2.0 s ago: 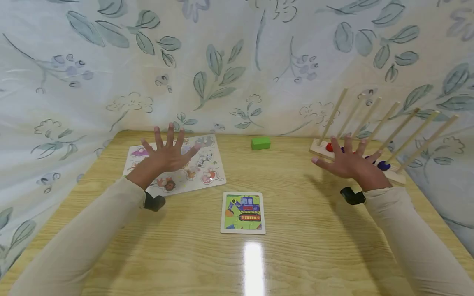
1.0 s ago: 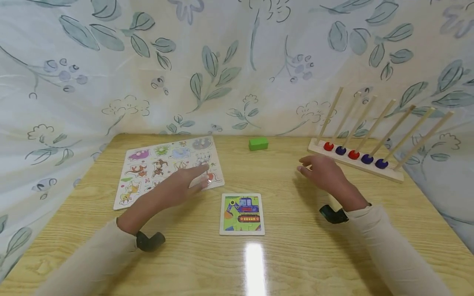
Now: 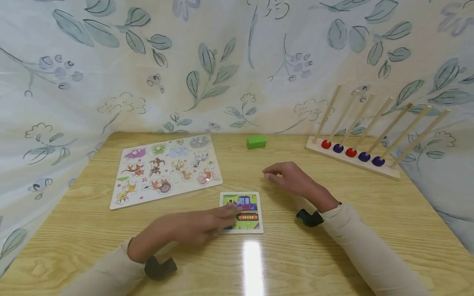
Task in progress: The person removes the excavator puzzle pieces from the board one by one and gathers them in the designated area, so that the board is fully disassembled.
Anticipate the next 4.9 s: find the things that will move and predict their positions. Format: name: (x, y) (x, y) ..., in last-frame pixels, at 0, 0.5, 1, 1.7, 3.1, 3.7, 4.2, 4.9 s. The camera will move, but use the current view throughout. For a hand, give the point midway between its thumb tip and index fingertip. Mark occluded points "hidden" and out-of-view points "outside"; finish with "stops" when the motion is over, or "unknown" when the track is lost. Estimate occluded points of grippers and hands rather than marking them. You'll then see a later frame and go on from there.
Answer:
green jigsaw piece with excavator arm joint: (230, 201) (230, 201) (230, 201) (230, 201) (229, 200) (230, 199) (235, 193) (253, 190)
right hand: (266, 175) (251, 181) (238, 193) (231, 195) (231, 196) (230, 195) (237, 187) (255, 183)

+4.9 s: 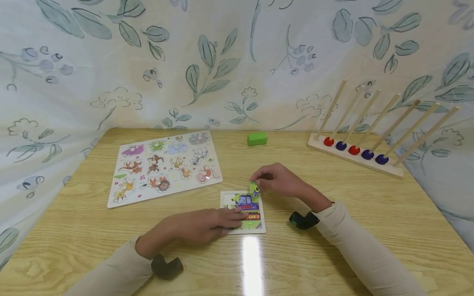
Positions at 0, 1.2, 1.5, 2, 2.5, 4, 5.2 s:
green jigsaw piece with excavator arm joint: (254, 190) (268, 187) (271, 189) (272, 189) (272, 189) hidden hidden
right hand: (256, 182) (271, 180) (274, 183) (274, 184) (273, 180) (241, 191) (236, 196)

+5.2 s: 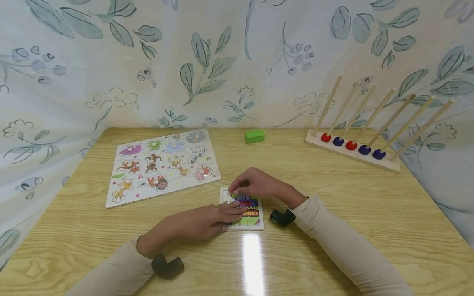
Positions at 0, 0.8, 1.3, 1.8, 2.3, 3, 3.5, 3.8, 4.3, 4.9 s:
green and blue jigsaw piece with cab front: (240, 197) (239, 196) (239, 195) (240, 196) (243, 195) (247, 191) (258, 188) (266, 187) (276, 185) (284, 185)
right hand: (233, 193) (234, 190) (237, 189) (238, 194) (243, 192) (248, 187) (259, 183) (267, 183) (277, 180) (286, 182)

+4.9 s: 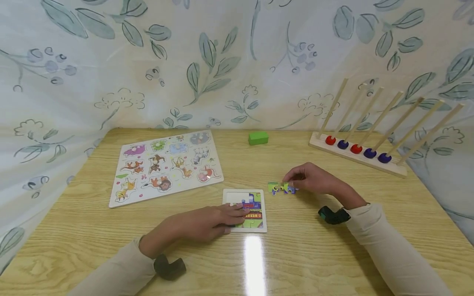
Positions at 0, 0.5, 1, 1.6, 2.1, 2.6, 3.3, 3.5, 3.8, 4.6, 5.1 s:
right hand: (290, 185) (291, 183) (293, 180) (279, 182) (269, 186) (257, 193) (251, 198) (250, 197) (249, 197) (248, 193) (249, 191)

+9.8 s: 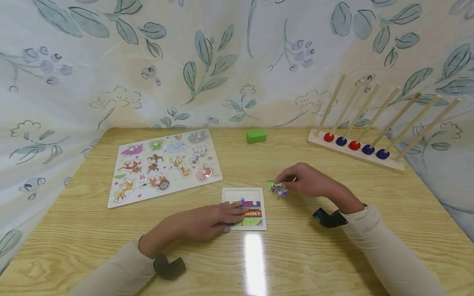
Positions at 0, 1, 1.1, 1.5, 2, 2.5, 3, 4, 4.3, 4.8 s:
green and blue jigsaw piece with cab rear: (280, 189) (303, 185) stops
left hand: (239, 223) (240, 223) (240, 222) (240, 222) (240, 222) (241, 222) (242, 223) (233, 211) stops
right hand: (282, 186) (304, 182) (305, 182) (305, 182) (306, 180) (294, 180) (285, 183) (265, 192) (255, 197) (245, 200)

